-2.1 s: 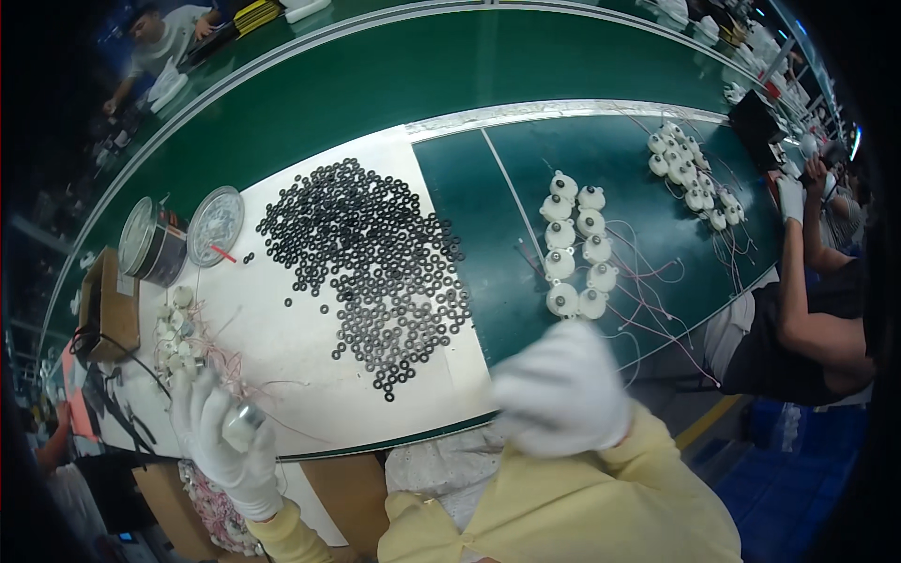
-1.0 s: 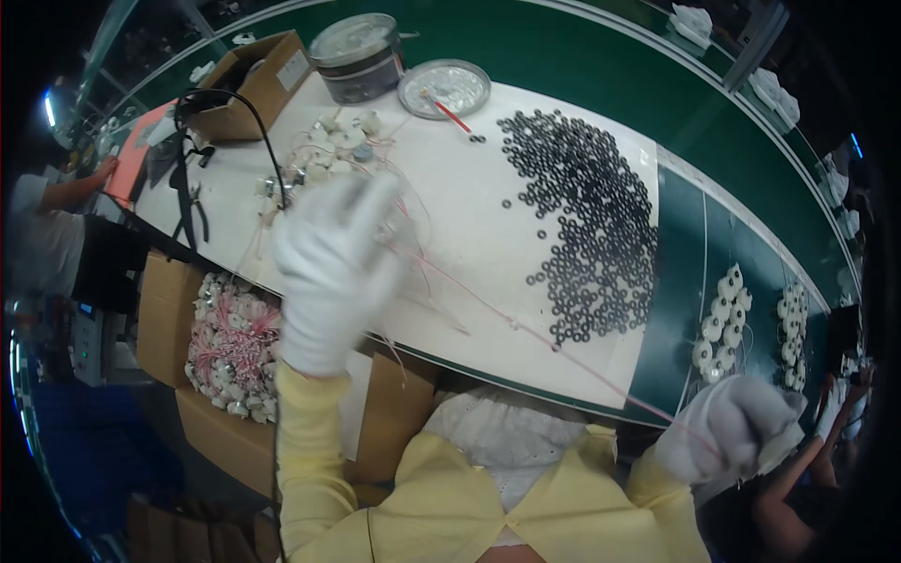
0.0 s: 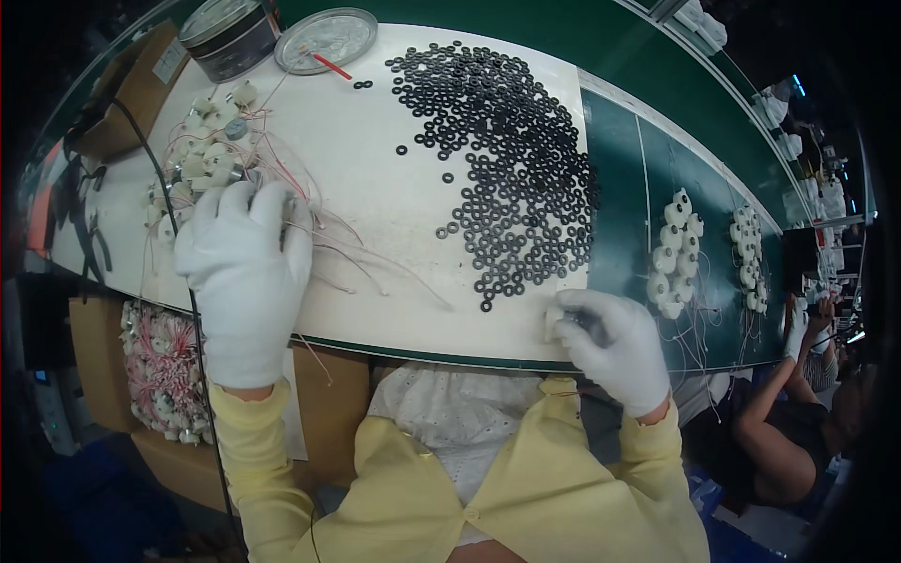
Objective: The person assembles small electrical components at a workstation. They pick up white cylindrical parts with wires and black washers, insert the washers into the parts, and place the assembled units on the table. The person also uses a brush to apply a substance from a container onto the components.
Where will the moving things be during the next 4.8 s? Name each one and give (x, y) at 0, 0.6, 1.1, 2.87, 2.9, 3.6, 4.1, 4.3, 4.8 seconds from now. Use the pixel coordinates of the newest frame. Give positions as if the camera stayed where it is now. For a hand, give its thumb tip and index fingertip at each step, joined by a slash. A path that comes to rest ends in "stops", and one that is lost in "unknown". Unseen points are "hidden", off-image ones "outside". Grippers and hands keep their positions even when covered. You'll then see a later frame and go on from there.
white cylindrical motor with wires: (560, 322) (564, 307) (549, 314) (644, 333) (666, 334) (691, 211) stops
white cylindrical motor with wires: (286, 211) (297, 271) (319, 283) (297, 292) (298, 290) (302, 287) stops
black washer: hidden hidden hidden (650, 327) (654, 319) (699, 210) stops
left hand: (287, 216)/(274, 184) (297, 255)/(296, 211) (322, 282)/(321, 235) (312, 279)/(312, 241) (311, 281)/(312, 243) (316, 279)/(316, 243) stops
right hand: (560, 326)/(564, 300) (566, 323)/(562, 283) (549, 322)/(538, 288) (628, 344)/(645, 303) (649, 341)/(662, 301) (702, 230)/(689, 177) (719, 277)/(704, 270) (699, 279)/(690, 276) (695, 304)/(682, 300)

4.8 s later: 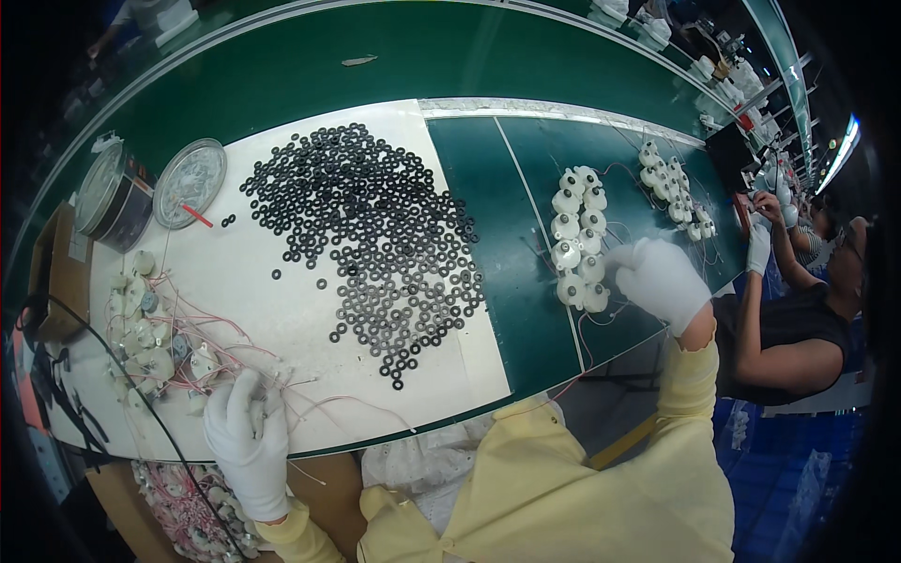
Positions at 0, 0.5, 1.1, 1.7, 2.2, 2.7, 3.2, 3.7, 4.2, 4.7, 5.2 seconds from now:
white cylindrical motor with wires: (258, 414) (257, 413) (256, 413) (255, 414) (255, 413) (255, 415) (261, 410) (279, 394) hidden hidden hidden
white cylindrical motor with wires: (595, 297) (595, 297) (575, 319) (590, 301) (581, 293) (581, 293) (581, 293) (581, 293) hidden hidden hidden
red-handled brush: (193, 213) (193, 213) (193, 213) (193, 213) (193, 213) (193, 213) (193, 213) (193, 213) (200, 199) (200, 193) (179, 175)
left hand: (264, 399)/(247, 375) (263, 398)/(247, 374) (263, 400)/(247, 374) (266, 399)/(245, 375) (266, 400)/(246, 374) (261, 398)/(247, 376) (265, 397)/(247, 374) (292, 392)/(268, 379) (298, 384)/(276, 373) stops
right hand: (625, 271)/(611, 272) (620, 276)/(602, 275) (632, 292)/(613, 294) (621, 334)/(596, 328) (636, 264)/(615, 255) (620, 232)/(606, 227) (621, 202)/(609, 199) (320, 151)/(332, 117) (226, 188)/(221, 165) (218, 205)/(214, 177) (161, 166)/(174, 160)

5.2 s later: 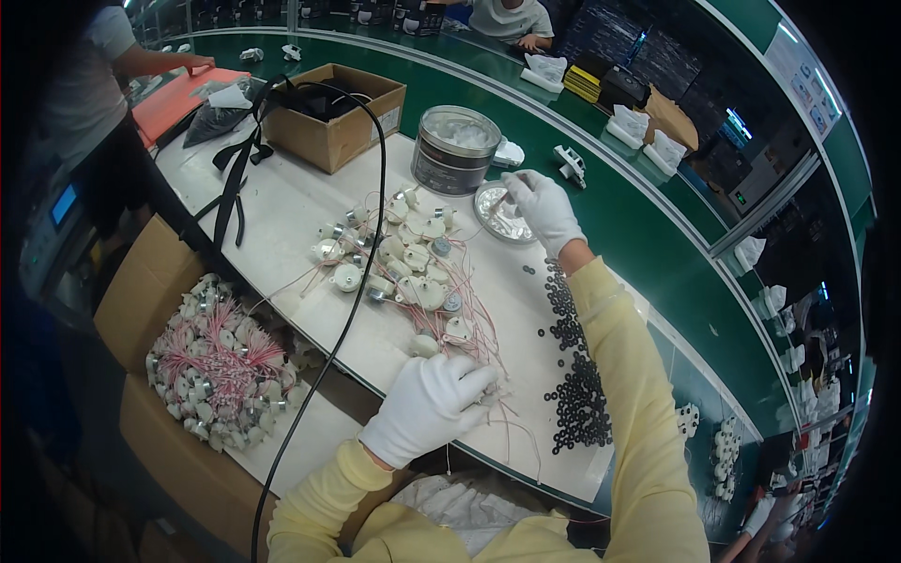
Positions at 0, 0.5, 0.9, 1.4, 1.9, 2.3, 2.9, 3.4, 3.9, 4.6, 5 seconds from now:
red-handled brush: (505, 197) (533, 203) (525, 200) (522, 202) (524, 207) (535, 204) (536, 209) (539, 207) (536, 205) (565, 220) (710, 348)
left hand: (486, 405)/(491, 377) (485, 405)/(489, 380) (486, 404)/(488, 380) (488, 405)/(489, 380) (485, 404)/(487, 382) (487, 401)/(486, 383) (486, 402)/(486, 382) (487, 401)/(486, 382) (485, 403)/(484, 383) (483, 403)/(484, 380) (459, 397)/(472, 375)
right hand: (505, 178)/(505, 182) (543, 182)/(538, 192) (533, 180)/(533, 191) (528, 183)/(524, 190) (535, 185)/(531, 197) (549, 177)/(542, 191) (541, 186)/(538, 201) (548, 185)/(543, 196) (541, 184)/(538, 196) (590, 198)/(574, 208) (749, 340)/(731, 337)

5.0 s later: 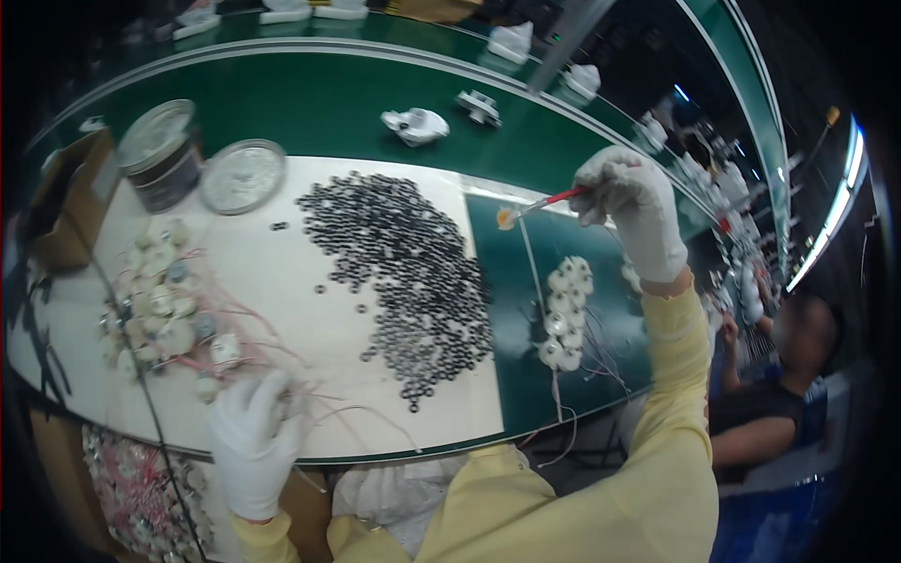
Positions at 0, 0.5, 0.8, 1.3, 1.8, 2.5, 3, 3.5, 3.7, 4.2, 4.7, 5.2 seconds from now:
white cylindrical motor with wires: (282, 410) (258, 421) stops
red-handled brush: (549, 200) (607, 273) (597, 272) (596, 272) (595, 273) (599, 273) (605, 275) (607, 273) (606, 276) (605, 279) (613, 282) (608, 288)
left hand: (289, 405)/(279, 381) (267, 415)/(258, 384) (264, 417)/(255, 387) (255, 413)/(251, 386) (260, 418)/(251, 388) (262, 415)/(256, 385) stops
right hand: (608, 168)/(578, 173) (643, 260)/(627, 265) (633, 262)/(617, 265) (630, 259)/(614, 263) (629, 264)/(614, 265) (632, 264)/(618, 264) (639, 266)/(623, 267) (641, 266)/(623, 265) (640, 270)/(623, 269) (640, 276)/(624, 273) (647, 277)/(630, 276) (643, 283)/(625, 282)

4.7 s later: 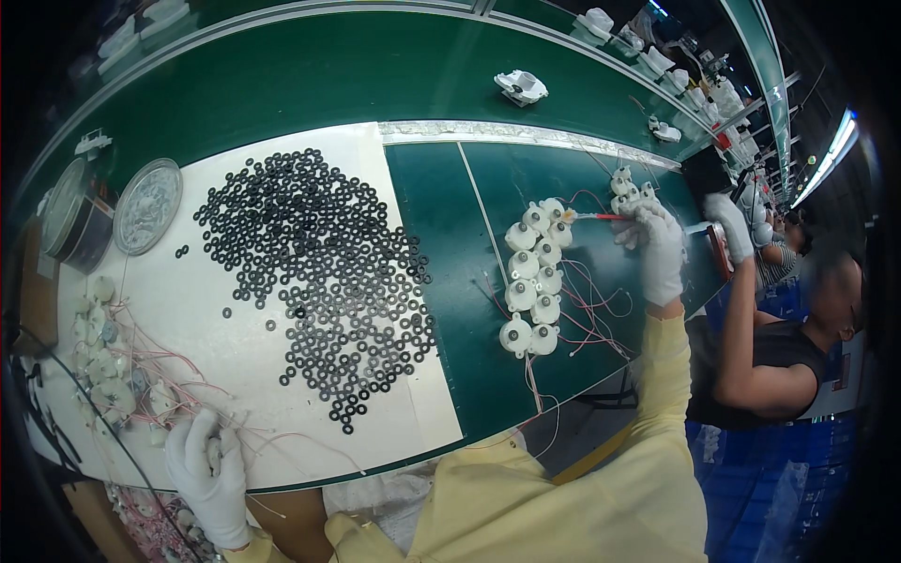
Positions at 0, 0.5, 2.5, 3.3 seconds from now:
red-handled brush: (598, 217) (593, 225) (580, 244) (583, 250)
right hand: (641, 208)/(620, 208) (636, 216)/(614, 215) (625, 237)/(603, 235) (630, 246)/(609, 242)

